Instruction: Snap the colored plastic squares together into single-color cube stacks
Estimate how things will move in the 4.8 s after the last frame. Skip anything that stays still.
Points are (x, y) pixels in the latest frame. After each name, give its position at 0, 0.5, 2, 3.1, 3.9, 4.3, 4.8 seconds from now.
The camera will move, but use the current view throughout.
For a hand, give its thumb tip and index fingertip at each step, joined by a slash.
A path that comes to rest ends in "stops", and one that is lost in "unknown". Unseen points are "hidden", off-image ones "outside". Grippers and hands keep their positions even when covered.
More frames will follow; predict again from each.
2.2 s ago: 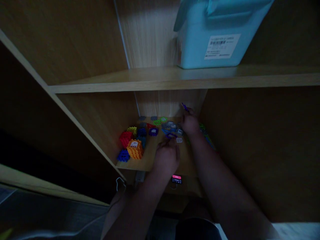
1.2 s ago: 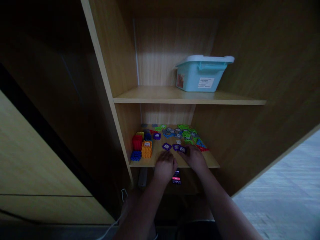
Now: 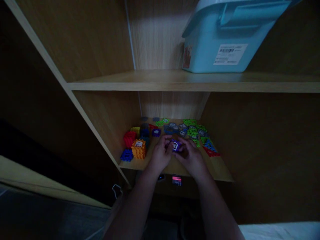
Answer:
purple square tile with white window: (175, 145) (177, 143) (174, 133) (163, 131) (180, 146) (178, 144) (177, 144)
purple square tile with white window: (156, 153) (156, 153) (156, 153) (156, 153) (166, 155) (171, 155) (169, 154)
left hand: (172, 144)/(172, 138) (173, 144)/(173, 140) (178, 151)/(178, 143) (184, 156)/(185, 151) (169, 148)/(167, 142) (167, 149)/(168, 147) (168, 148)/(168, 146)
right hand: (176, 152)/(177, 140) (176, 149)/(177, 136) (174, 138)/(178, 132) (158, 134)/(159, 130) (181, 142)/(180, 141) stops

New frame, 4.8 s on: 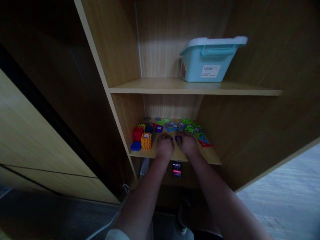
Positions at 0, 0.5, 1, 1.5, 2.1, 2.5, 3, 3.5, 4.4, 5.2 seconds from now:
left hand: (170, 141)/(170, 140) (171, 142)/(171, 141) (172, 144)/(172, 143) (172, 144)/(171, 141) (169, 144)/(170, 138) (170, 143)/(169, 135) (170, 142)/(171, 136) (173, 138)/(174, 139) (173, 135)/(173, 138) (174, 135)/(173, 137)
right hand: (180, 137)/(179, 137) (179, 138)/(180, 138) (180, 138)/(179, 137) (177, 140)/(176, 138) (177, 141)/(175, 138) (177, 141)/(175, 137) (177, 140)/(176, 138) (178, 137)/(179, 135) (175, 141)/(175, 132) (176, 139)/(177, 131)

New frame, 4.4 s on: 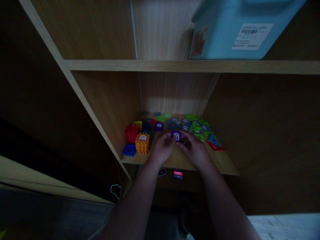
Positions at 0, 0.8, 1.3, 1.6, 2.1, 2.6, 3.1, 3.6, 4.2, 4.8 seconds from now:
left hand: (178, 136)/(176, 140) (178, 136)/(177, 138) (175, 138)/(177, 140) (179, 141)/(182, 139) (181, 141)/(184, 140) (175, 136)/(175, 138) (176, 136)/(175, 142) (177, 135)/(177, 139) (179, 139)/(180, 135) (179, 137)/(179, 141)
right hand: (179, 143)/(179, 132) (180, 141)/(181, 130) (182, 139)/(181, 133) (182, 139)/(180, 139) (183, 140)/(182, 140) (177, 143)/(178, 132) (178, 143)/(177, 132) (179, 142)/(180, 133) (180, 143)/(182, 131) (180, 142)/(180, 129)

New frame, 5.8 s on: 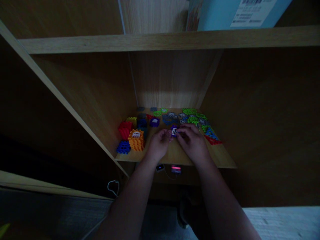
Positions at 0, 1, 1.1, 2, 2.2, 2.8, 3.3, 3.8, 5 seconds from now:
purple square tile with white window: (174, 132) (175, 133) (176, 134) (162, 103) (157, 118) (155, 118) stops
left hand: (173, 130)/(173, 136) (171, 131)/(172, 137) (173, 131)/(173, 137) (183, 145)/(181, 150) (183, 154)/(180, 157) (182, 154)/(180, 156) (182, 154)/(180, 155) (182, 154)/(180, 155) (182, 148)/(181, 145)
right hand: (179, 134)/(176, 132) (174, 138)/(174, 133) (174, 138)/(174, 133) (159, 109)/(163, 107) (155, 120)/(158, 117) (155, 122)/(158, 120) (153, 123)/(155, 118) (154, 124)/(154, 119) (178, 102)/(175, 109)

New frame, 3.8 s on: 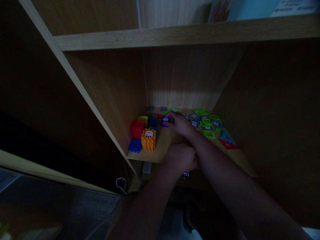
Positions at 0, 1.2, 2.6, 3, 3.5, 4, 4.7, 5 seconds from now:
purple square tile with white window: (192, 135) (192, 135) (185, 139) (182, 137) (183, 137) (189, 136) (177, 132) (175, 125)
left hand: (194, 156)/(191, 157) (195, 150)/(193, 146) (187, 143)/(183, 137) (185, 142)/(181, 134) (186, 142)/(181, 135) (187, 136)/(186, 130) (175, 126)/(183, 132) (169, 124)/(174, 126)
right hand: (165, 123)/(165, 119) (193, 101)/(188, 109) (192, 102)/(186, 113) (193, 102)/(186, 113) (192, 101)/(186, 112) (186, 102)/(181, 113) (174, 126)/(172, 127) (174, 119)/(174, 120)

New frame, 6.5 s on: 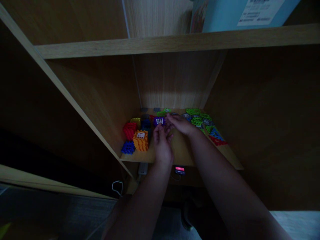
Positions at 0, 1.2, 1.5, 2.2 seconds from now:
right hand: (165, 115)/(164, 125) (162, 130)/(158, 124) (162, 127)/(158, 123) (158, 121)/(158, 117)

